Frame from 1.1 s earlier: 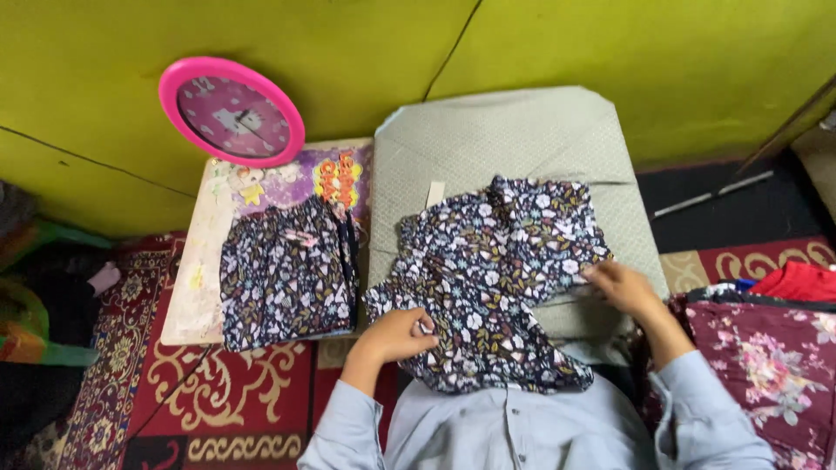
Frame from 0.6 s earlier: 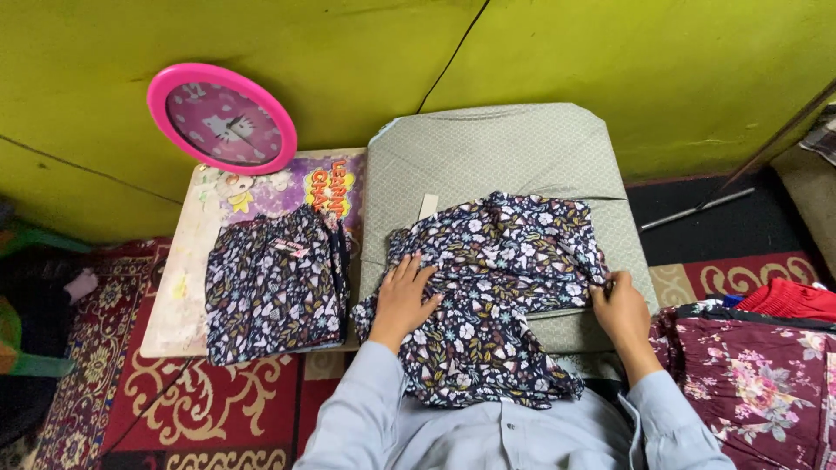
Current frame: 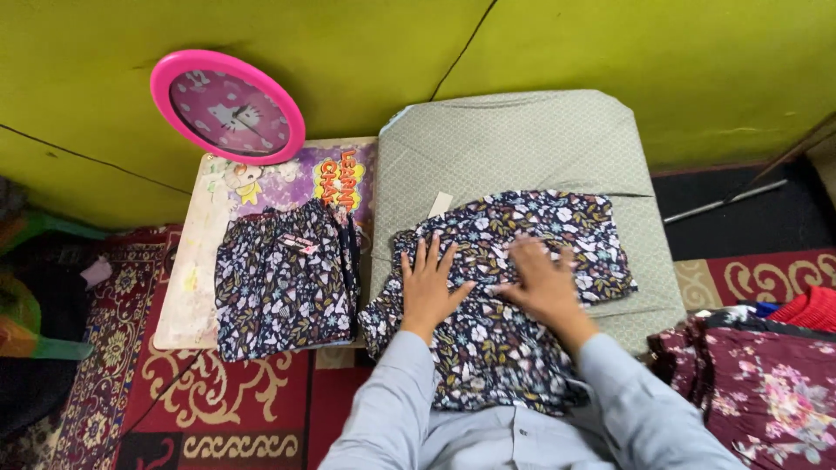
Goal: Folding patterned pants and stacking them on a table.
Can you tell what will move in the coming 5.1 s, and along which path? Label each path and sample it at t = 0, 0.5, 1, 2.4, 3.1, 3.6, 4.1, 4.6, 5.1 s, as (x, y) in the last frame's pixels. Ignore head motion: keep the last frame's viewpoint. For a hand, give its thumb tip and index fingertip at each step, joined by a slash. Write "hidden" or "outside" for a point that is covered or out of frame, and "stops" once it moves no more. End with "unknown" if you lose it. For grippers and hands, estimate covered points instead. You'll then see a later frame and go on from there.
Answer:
dark floral patterned pants: (491, 287) (490, 291) (488, 290) (476, 278) (491, 208) (487, 245) stops
left hand: (472, 282)/(453, 245) (472, 284)/(453, 246) (470, 280)/(451, 246) (384, 205)/(383, 192) (420, 289)/(425, 282) (450, 303)/(448, 272) (490, 312)/(474, 270) (492, 314)/(473, 272) (530, 364)/(524, 324)
right hand: (492, 282)/(508, 242) (462, 297)/(463, 246) (571, 218)/(567, 194) (576, 239)/(574, 232) (615, 287)/(606, 285) (569, 302)/(571, 277) (570, 294)/(601, 260) (479, 311)/(485, 258) (578, 243)/(573, 218)

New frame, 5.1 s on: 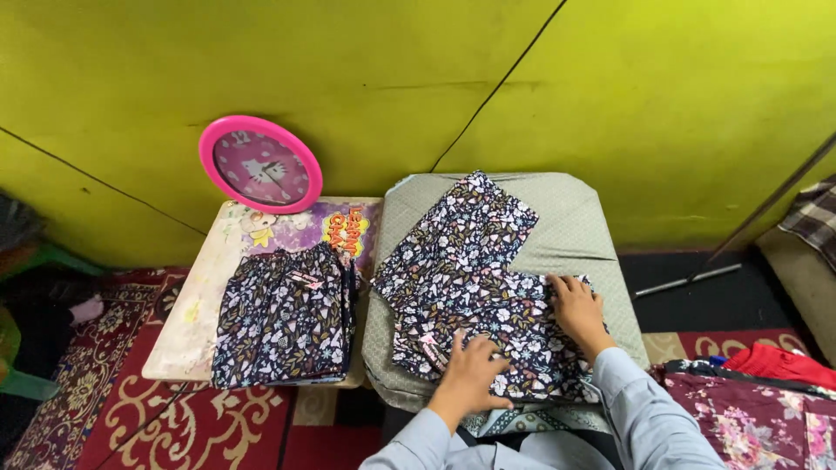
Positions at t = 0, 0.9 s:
dark floral patterned pants: (477, 290) (472, 347)
left hand: (511, 406)/(506, 368) (457, 354)/(456, 339)
right hand: (555, 299)/(550, 276) (554, 338)/(564, 325)

